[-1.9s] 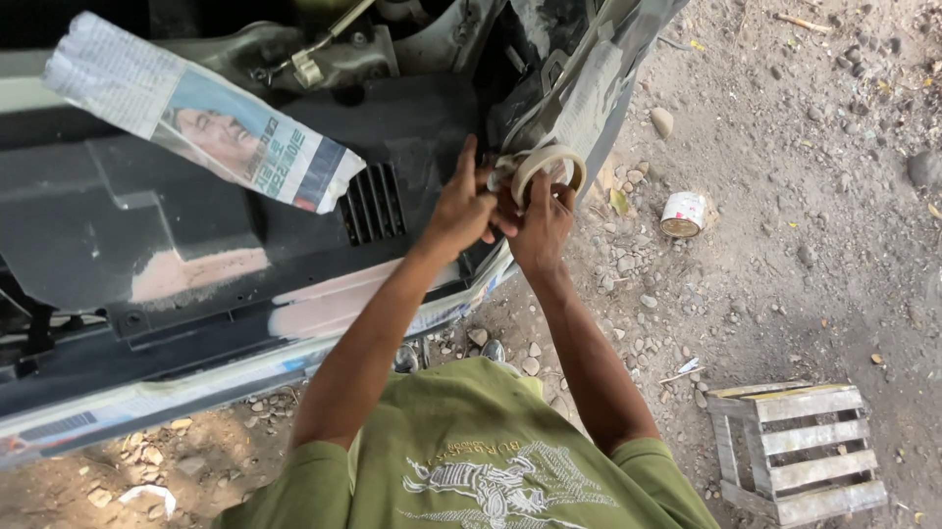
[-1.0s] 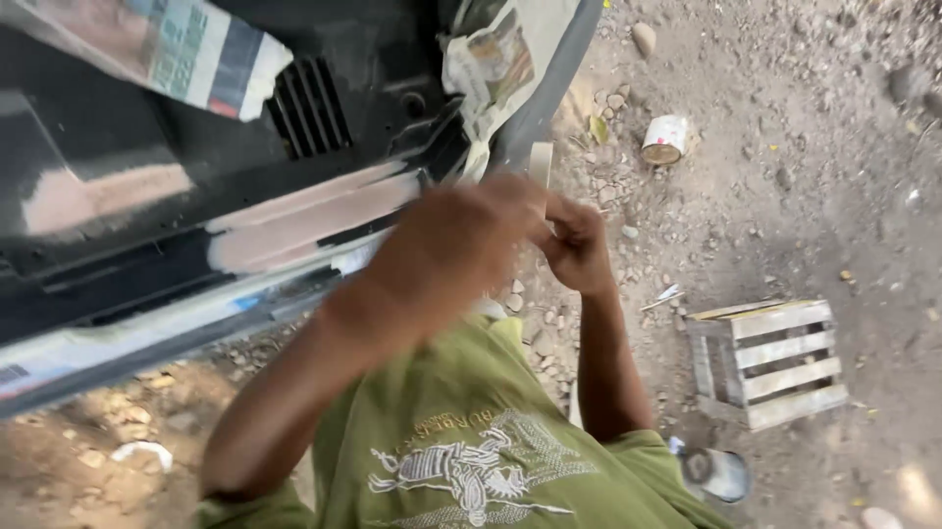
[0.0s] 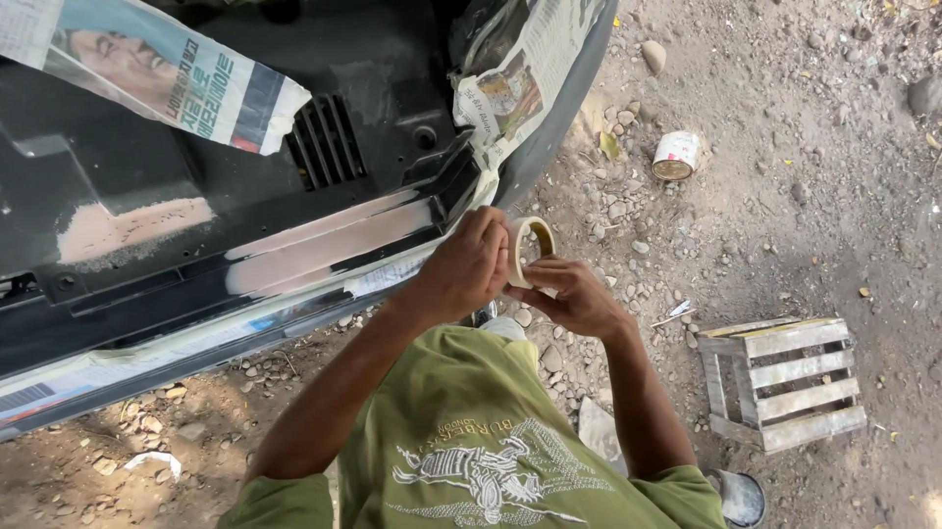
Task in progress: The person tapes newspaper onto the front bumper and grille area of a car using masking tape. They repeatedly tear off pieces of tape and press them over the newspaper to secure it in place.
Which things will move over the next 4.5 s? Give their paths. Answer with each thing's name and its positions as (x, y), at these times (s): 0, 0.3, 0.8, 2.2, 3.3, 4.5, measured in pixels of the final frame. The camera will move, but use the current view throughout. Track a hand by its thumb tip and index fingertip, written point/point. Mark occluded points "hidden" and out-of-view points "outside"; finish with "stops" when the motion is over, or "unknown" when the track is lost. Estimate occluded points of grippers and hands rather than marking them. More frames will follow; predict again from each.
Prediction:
masking tape roll: (530, 253) (532, 240) (566, 213) (541, 120) (559, 138) (584, 157)
left hand: (507, 250)/(504, 238) (503, 245)/(496, 225) (506, 227)/(505, 225) (494, 206)/(482, 177) (494, 219)/(491, 189) (499, 200)/(470, 148)
right hand: (513, 297)/(525, 293) (516, 283)/(532, 280) (591, 206)/(581, 225) (492, 154)/(521, 77) (489, 165)/(538, 93) (526, 167)/(547, 148)

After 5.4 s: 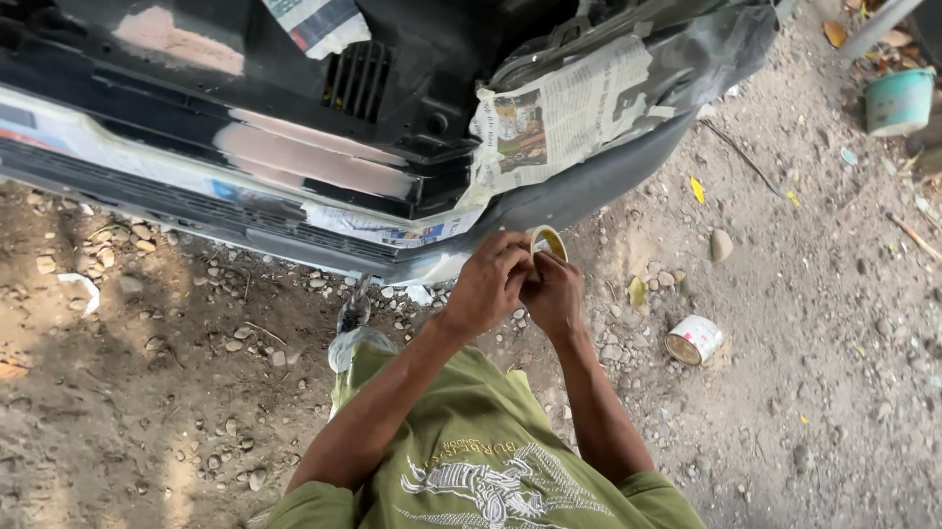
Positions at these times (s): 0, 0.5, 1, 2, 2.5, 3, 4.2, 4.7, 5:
masking tape roll: (546, 247) (539, 242) (541, 234) (543, 250) (569, 248) (594, 201) (567, 151) (553, 165) (553, 165)
left hand: (526, 271)/(525, 263) (516, 263)/(511, 242) (519, 258)/(518, 246) (516, 250)/(512, 248) (521, 256)/(519, 254) (515, 221)/(522, 230) (509, 202)/(512, 208) (501, 204)/(503, 211) (508, 204)/(514, 211)
right hand: (523, 274)/(529, 269) (518, 270)/(520, 266) (528, 256)/(528, 256) (545, 260)/(552, 273) (559, 254)/(563, 275) (524, 210)/(566, 168) (508, 167)/(535, 135) (508, 200)/(514, 152) (512, 199)/(517, 152)

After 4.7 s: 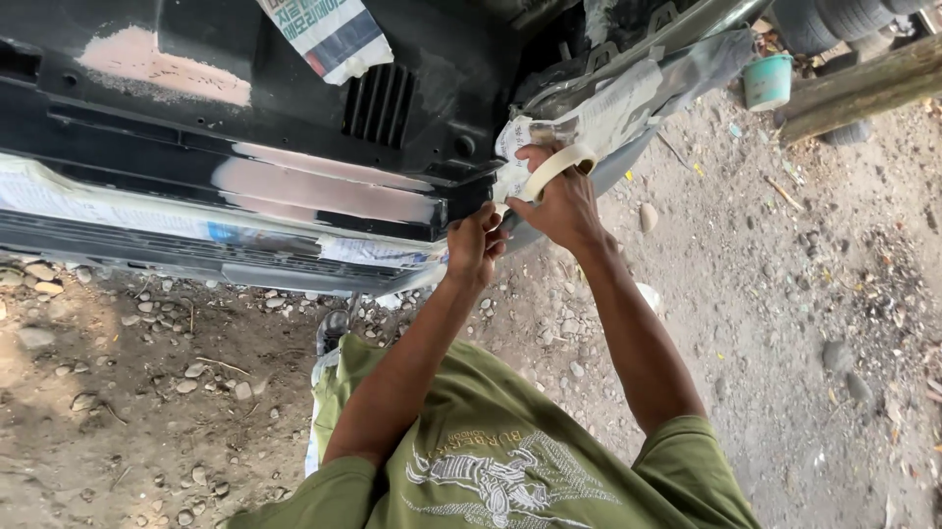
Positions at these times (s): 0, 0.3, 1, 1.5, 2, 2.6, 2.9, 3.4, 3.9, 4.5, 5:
masking tape roll: (558, 169) (557, 168) (560, 182) (660, 245) (610, 292) (599, 323) (601, 322) (599, 333) (608, 338) (597, 335) (571, 320)
left hand: (489, 205)/(492, 212) (496, 205)/(502, 211) (521, 237)/(491, 175) (527, 255)/(501, 187) (539, 266)/(488, 221) (595, 350)/(597, 319) (595, 352)/(600, 326) (588, 369)/(596, 320) (597, 373)/(601, 343) (584, 363)/(574, 356) (562, 313)/(559, 300)
right hand: (510, 205)/(519, 156) (514, 204)/(521, 156) (511, 212)/(521, 164) (608, 253)/(616, 235) (582, 297)/(581, 296) (565, 354)/(579, 340) (566, 354)/(582, 344) (567, 373)/(582, 359) (573, 376)/(579, 358) (564, 374)/(569, 358) (539, 356)/(545, 344)

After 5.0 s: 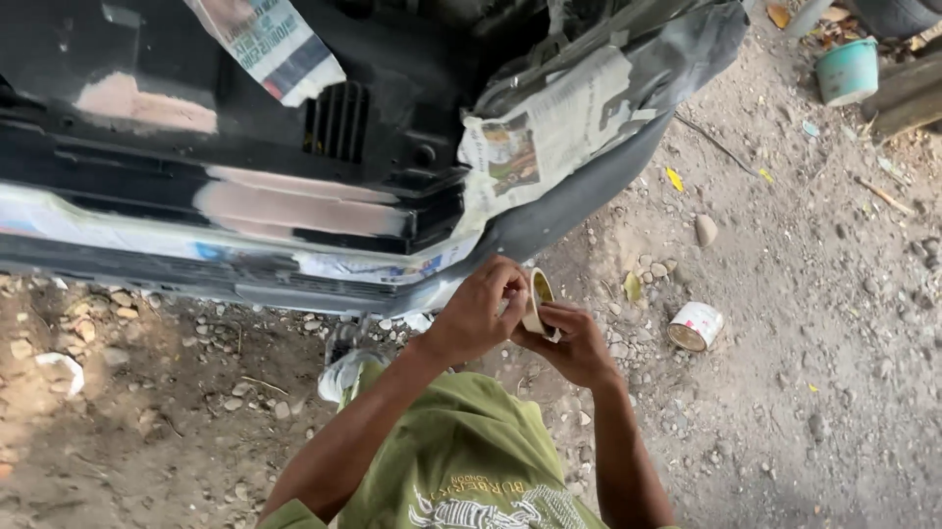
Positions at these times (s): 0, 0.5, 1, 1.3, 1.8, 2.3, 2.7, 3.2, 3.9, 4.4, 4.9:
masking tape roll: (540, 303) (496, 286) (540, 283) (581, 302) (533, 181) (574, 91) (520, 59) (510, 99) (544, 42) (573, 58) (620, 117)
newspaper strip with a man's portrait: (265, 41) (265, 41) (254, 26) (264, 12) (457, 65) (506, 55) (484, 12) (493, 22) (450, 86) (470, 107) (526, 105)
left hand: (524, 295)/(519, 282) (473, 278)/(469, 273) (370, 144)/(341, 102) (338, 108)/(336, 97) (443, 214)/(441, 202) (430, 193)/(430, 176) (431, 170)/(428, 152) (441, 170)/(443, 155) (467, 204)/(465, 190) (466, 202)/(456, 138) (485, 205)/(496, 137)
right hand: (516, 343)/(523, 330) (482, 307)/(481, 304) (566, 296)/(534, 303) (630, 294)/(588, 298) (467, 172)/(519, 129) (518, 105)/(523, 86) (484, 95)/(486, 78) (489, 131)/(488, 131) (496, 63)/(521, 63) (515, 85)/(546, 63) (565, 117)/(597, 96)

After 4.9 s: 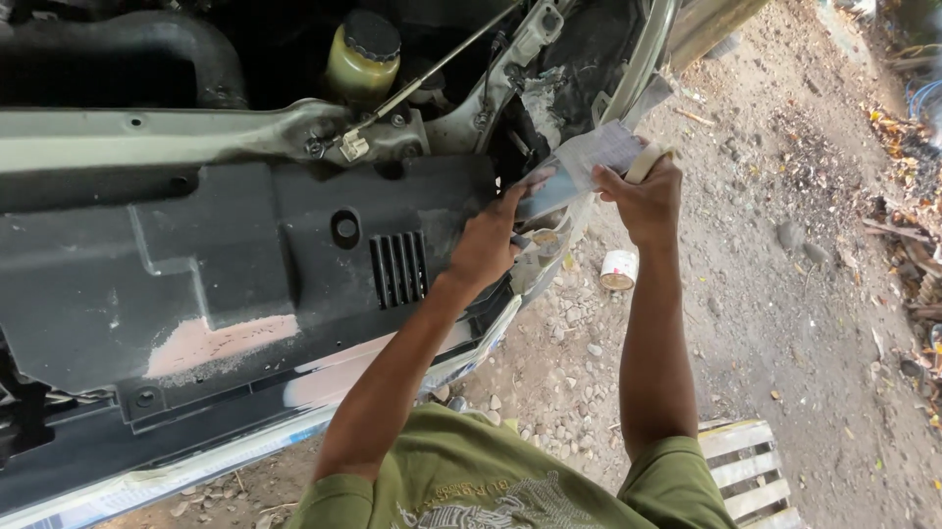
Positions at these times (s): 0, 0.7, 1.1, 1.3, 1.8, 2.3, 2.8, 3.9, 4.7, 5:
masking tape roll: (648, 162) (680, 172) (690, 184) (684, 181) (663, 186) (629, 220) (673, 213) (607, 307) (599, 300) (627, 292)
newspaper strip with a man's portrait: (574, 169) (598, 173) (606, 180) (599, 178) (590, 179) (608, 176) (606, 173) (636, 184) stops
left hand: (520, 251)/(521, 187) (539, 238)/(533, 227) (541, 241)/(536, 216) (540, 241)/(537, 228) (535, 243)/(564, 214) (527, 247)/(566, 216) (550, 244)/(548, 188) (580, 319)/(579, 311) (605, 319)/(603, 311) (576, 295)/(572, 290)
right hand: (597, 166)/(616, 141) (628, 172)/(659, 142) (639, 185)/(666, 153) (633, 184)/(674, 152) (617, 184)/(657, 160) (571, 235)/(593, 207) (657, 212)/(649, 218) (598, 322)/(592, 326) (615, 308)/(599, 320) (593, 298)/(609, 262)

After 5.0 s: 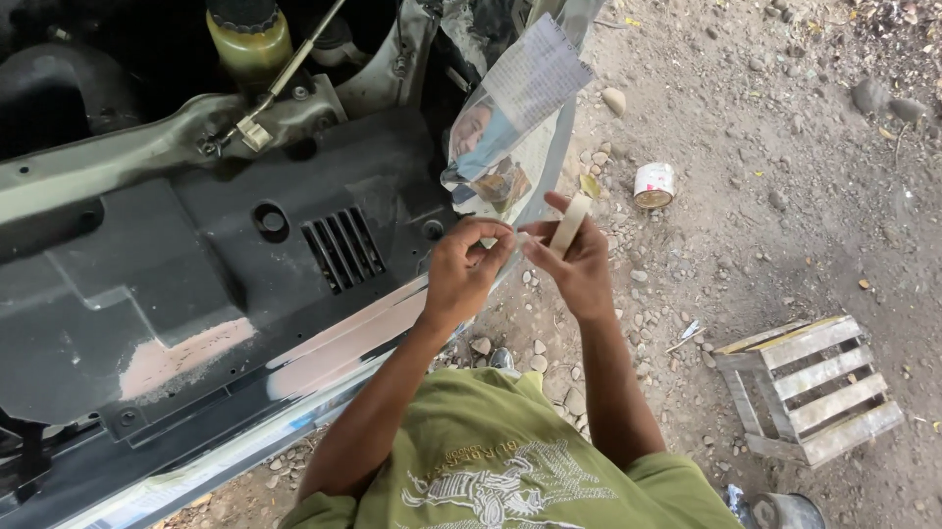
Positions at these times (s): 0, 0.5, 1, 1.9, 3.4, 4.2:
masking tape roll: (570, 225) (582, 154) (603, 149) (575, 198) (549, 230) (539, 254)
newspaper strip with a man's portrait: (511, 103) (512, 78) (518, 100) (515, 117) stops
left hand: (510, 240)/(510, 235) (495, 185)/(482, 149) (490, 209)/(471, 154) (485, 192)/(491, 168) (538, 245)/(541, 219) (518, 265)/(514, 259)
right hand: (527, 240)/(548, 197) (524, 157)/(562, 129) (533, 148)/(600, 119) (527, 186)/(563, 167) (520, 265)/(522, 234) (509, 293)/(514, 273)

